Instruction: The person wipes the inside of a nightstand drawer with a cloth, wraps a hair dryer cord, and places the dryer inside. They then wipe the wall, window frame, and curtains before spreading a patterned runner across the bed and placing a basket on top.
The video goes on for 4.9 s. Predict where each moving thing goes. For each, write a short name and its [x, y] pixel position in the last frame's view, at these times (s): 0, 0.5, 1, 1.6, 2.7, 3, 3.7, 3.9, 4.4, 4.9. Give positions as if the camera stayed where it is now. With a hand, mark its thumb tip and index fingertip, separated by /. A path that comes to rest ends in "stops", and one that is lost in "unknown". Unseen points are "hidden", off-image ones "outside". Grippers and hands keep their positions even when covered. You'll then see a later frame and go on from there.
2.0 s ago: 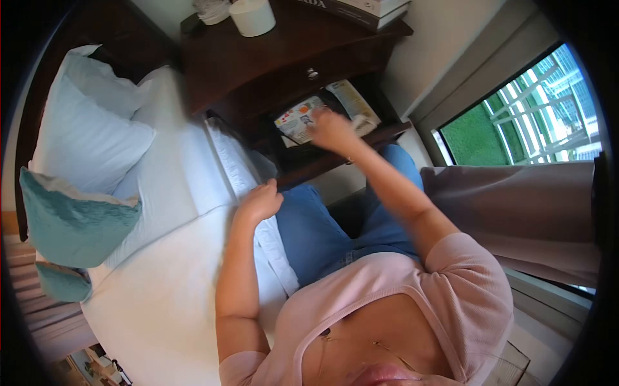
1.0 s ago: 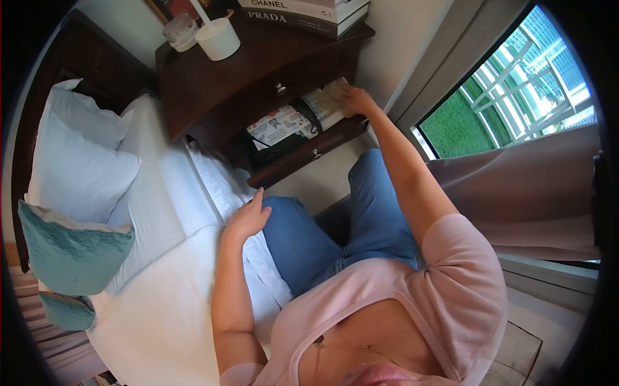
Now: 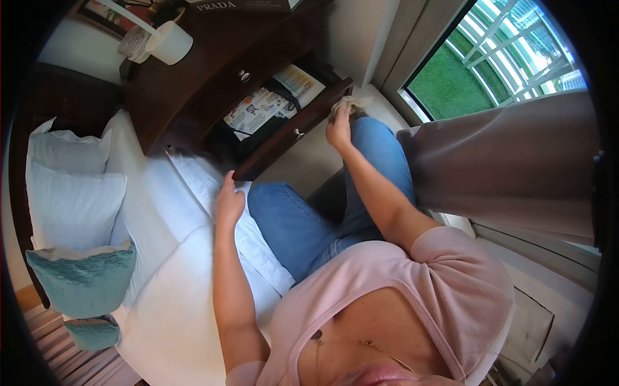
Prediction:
beige cleaning cloth: [346, 106] [346, 99] [261, 174] [257, 180] [363, 85] [293, 139] [276, 69] [218, 123] [208, 116] [252, 66]
dark wooden drawer: [293, 129] [293, 129] [293, 129] [293, 129] [293, 129] [283, 123] [263, 100] stops
left hand: [236, 195]/[230, 171] [237, 194]/[231, 170] [236, 195]/[232, 171] [237, 199]/[233, 172] [243, 192]/[229, 171] [227, 184]/[209, 174] [225, 181]/[213, 162] [226, 182]/[213, 164] [220, 180]/[205, 164] [222, 181]/[207, 165]
right hand: [329, 126]/[340, 104] [334, 119]/[343, 96] [244, 185]/[249, 170] [248, 199]/[247, 177] [371, 97]/[362, 91] [292, 125]/[293, 124] [278, 73]/[292, 59] [219, 144]/[215, 125] [210, 139]/[199, 126] [239, 65]/[257, 48]

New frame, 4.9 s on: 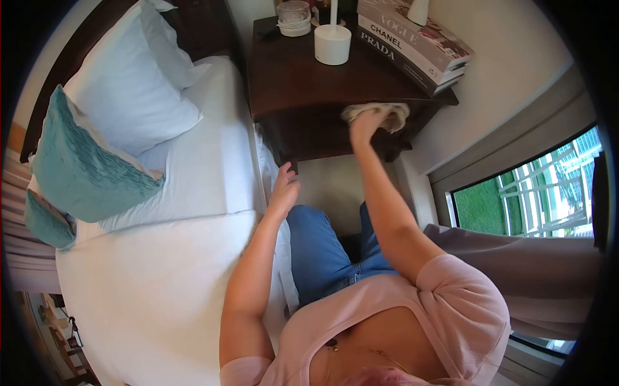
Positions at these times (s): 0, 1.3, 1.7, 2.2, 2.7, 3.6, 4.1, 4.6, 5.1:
beige cleaning cloth: [379, 115] [426, 122] [417, 152] [420, 82] [379, 97] [452, 202] [438, 226] [429, 210] [420, 196]
left hand: [296, 185]/[287, 163] [296, 188]/[297, 173] [311, 160]/[316, 149] [417, 62]/[413, 51] [380, 119]/[386, 97] [387, 119]/[386, 110] [354, 100]/[355, 93] [372, 109]/[377, 106] [343, 117]/[348, 114]
right hand: [370, 106]/[387, 103] [415, 127]/[420, 118] [432, 148]/[435, 139] [451, 125]/[457, 99] [429, 165]/[421, 156] [447, 215]/[450, 206] [422, 236]/[430, 224] [407, 145]/[407, 141] [413, 202]/[418, 198]

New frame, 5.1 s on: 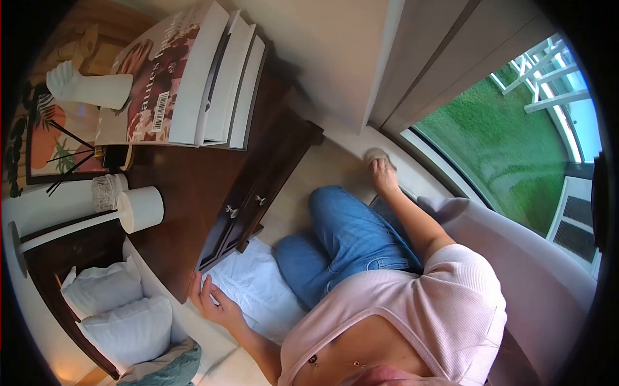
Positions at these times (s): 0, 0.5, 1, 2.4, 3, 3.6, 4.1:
beige cleaning cloth: [376, 157] [303, 108] hidden [449, 205] [465, 243] [404, 223] outside
left hand: [209, 286]/[209, 277] [204, 275]/[204, 265] [202, 271]/[199, 262] [222, 260]/[191, 260] [216, 260]/[189, 261] [207, 256]/[187, 254] [226, 331]/[218, 311]
right hand: [373, 172]/[375, 161] [298, 108]/[299, 100] [301, 101]/[306, 94] [435, 217]/[453, 203] [457, 243]/[462, 240] [397, 213]/[407, 211] outside

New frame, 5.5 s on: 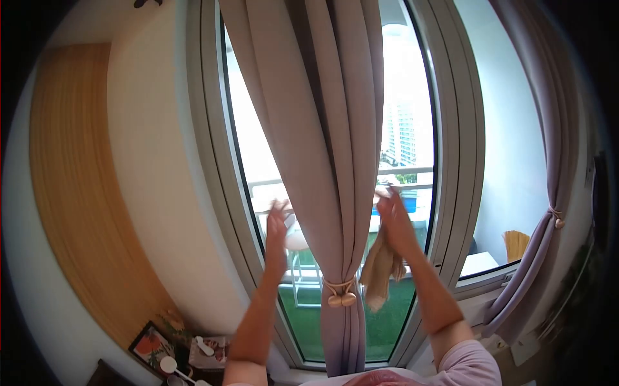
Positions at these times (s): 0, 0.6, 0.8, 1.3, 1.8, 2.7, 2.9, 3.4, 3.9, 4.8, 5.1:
beige cleaning cloth: [381, 268] [403, 205] [445, 189] [406, 236] [492, 363] [536, 331] [547, 321] [553, 327] [537, 288] [538, 291] [526, 294]
mauve tied-back curtain: [324, 164] [296, 120] [323, 114] [317, 180] [472, 222] hidden hidden hidden hidden hidden hidden
left hand: [279, 221]/[277, 197] [178, 119]/[172, 112] [158, 117]/[151, 109] [237, 100]/[225, 79] [472, 316]/[480, 295] [535, 331]/[537, 336] [546, 320]/[548, 323] [546, 291]/[548, 285] [540, 279]/[536, 268] stops
right hand: [375, 204]/[388, 179] [407, 127]/[402, 87] [467, 126]/[475, 100] [412, 166]/[412, 144] [504, 326]/[497, 325] [540, 328]/[544, 324] [547, 320]/[553, 317] [554, 326]/[558, 325] [534, 287]/[536, 286] [536, 291]/[536, 290] [525, 294]/[523, 294]

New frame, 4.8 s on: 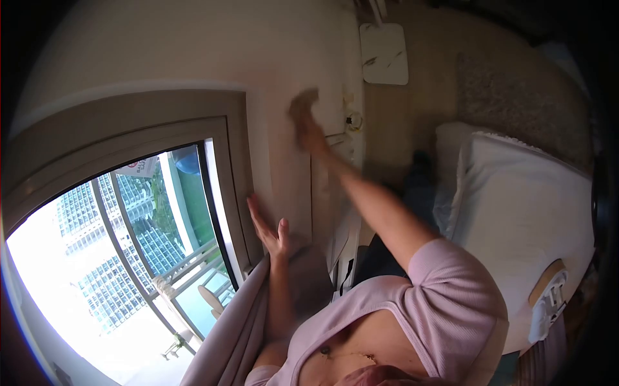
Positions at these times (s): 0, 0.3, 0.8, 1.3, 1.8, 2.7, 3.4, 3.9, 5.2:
beige cleaning cloth: [303, 111] [298, 173] [275, 49] [267, 26] [288, 15] outside outside outside hidden
left hand: [285, 219]/[248, 200] [287, 217]/[250, 198] [272, 192]/[240, 177] [176, 15]/[160, 10] [179, 9]/[172, 7] [198, 12]/[183, 10] [194, 10]/[182, 10] [192, 8]/[179, 12] [189, 11]/[182, 15]
right hand: [301, 126]/[298, 114] [297, 191]/[293, 177] [278, 53]/[276, 43] [265, 47]/[265, 22] [283, 23]/[287, 9] [234, 15]/outside outside outside unknown

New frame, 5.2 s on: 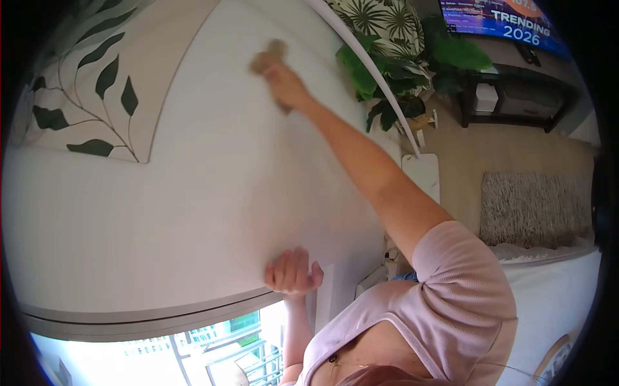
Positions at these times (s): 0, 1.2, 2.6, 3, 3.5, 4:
beige cleaning cloth: [272, 66] [293, 51] [266, 251] [88, 307] [216, 353] [122, 332]
left hand: [312, 261]/[304, 252] [315, 265]/[305, 257] [271, 343]/[257, 344] [266, 348]/[260, 344] [257, 355]/[243, 364] [253, 356]/[240, 363]
right hand: [267, 74]/[263, 66] [289, 47]/[286, 44] [272, 268]/[254, 261] [134, 328]/[113, 331] [220, 352]/[205, 348] [138, 333]/[119, 344]

